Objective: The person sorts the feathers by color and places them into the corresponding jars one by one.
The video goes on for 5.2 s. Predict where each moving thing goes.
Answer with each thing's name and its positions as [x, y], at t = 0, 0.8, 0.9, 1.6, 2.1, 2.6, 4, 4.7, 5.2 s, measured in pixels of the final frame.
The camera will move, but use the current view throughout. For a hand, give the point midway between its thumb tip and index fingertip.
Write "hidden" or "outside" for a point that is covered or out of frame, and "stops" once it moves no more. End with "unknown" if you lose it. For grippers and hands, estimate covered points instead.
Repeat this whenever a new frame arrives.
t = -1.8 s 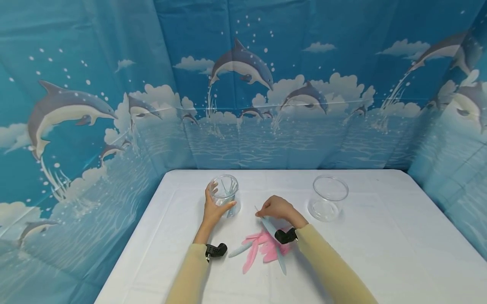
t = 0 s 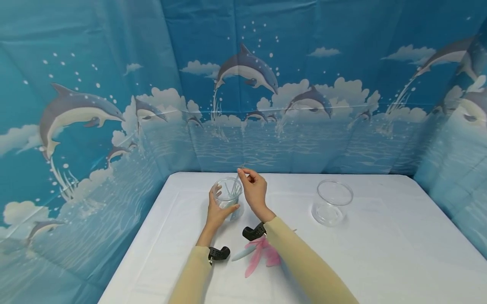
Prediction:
light blue feather: [285, 264] [285, 264] [285, 264] [285, 264] [284, 263] [282, 248] [235, 197] hidden hidden
right hand: [245, 171] [255, 189] [261, 198] [287, 242] [287, 246] [285, 233] [246, 183] [266, 226] [270, 241]

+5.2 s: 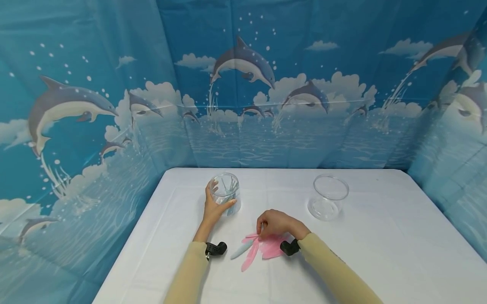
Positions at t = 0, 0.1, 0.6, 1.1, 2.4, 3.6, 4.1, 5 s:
light blue feather: [242, 249] [241, 247] [241, 239] [237, 208] [231, 192] hidden hidden hidden
pink feather: [251, 255] [245, 250] [242, 242] stops
right hand: [267, 236] [267, 237] [270, 236] [267, 217] [251, 185] [337, 178] [343, 187] [338, 190]

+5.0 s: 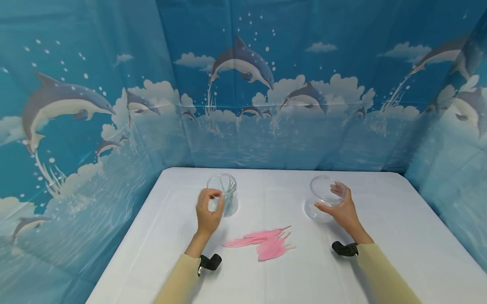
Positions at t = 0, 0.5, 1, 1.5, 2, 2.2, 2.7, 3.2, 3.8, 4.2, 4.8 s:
pink feather: [239, 242] [255, 238] [256, 238] [255, 235] [254, 233] [280, 205] [310, 167] [324, 209] stops

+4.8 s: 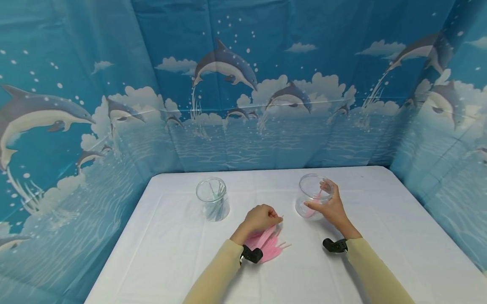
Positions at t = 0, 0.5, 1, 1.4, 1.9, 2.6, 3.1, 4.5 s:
pink feather: [266, 236] [291, 191] [305, 174] [312, 203] hidden hidden hidden hidden
pink feather: hidden hidden hidden hidden [256, 236] [255, 239] [252, 238] [312, 183]
left hand: [286, 220] [294, 169] [304, 155] [298, 169] [282, 213] [274, 235] [275, 226] [314, 163]

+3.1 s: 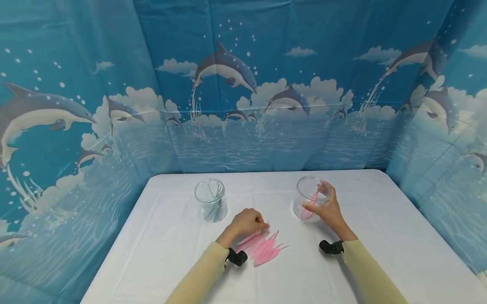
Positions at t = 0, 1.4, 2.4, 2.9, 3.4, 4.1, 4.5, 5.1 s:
pink feather: [250, 239] [310, 185] hidden hidden hidden hidden hidden hidden
pink feather: hidden hidden [250, 243] [251, 243] [252, 242] [270, 219] [298, 181] [309, 193]
left hand: [273, 227] [311, 165] [277, 228] [269, 234] [272, 230] [293, 201] [302, 160] [313, 167]

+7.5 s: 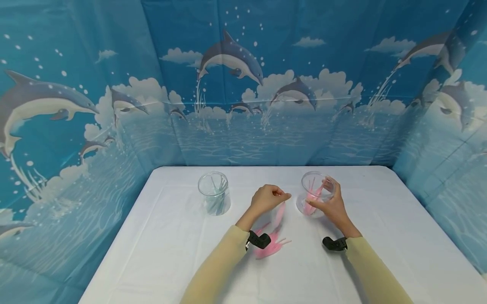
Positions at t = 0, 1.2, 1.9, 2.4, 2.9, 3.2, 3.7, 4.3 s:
pink feather: [259, 231] [259, 231] [259, 231] [255, 233] [255, 234] [255, 230] [290, 193] [309, 171]
left hand: [295, 197] [312, 166] [276, 216] [274, 229] [274, 229] [277, 221] [306, 178] [313, 157]

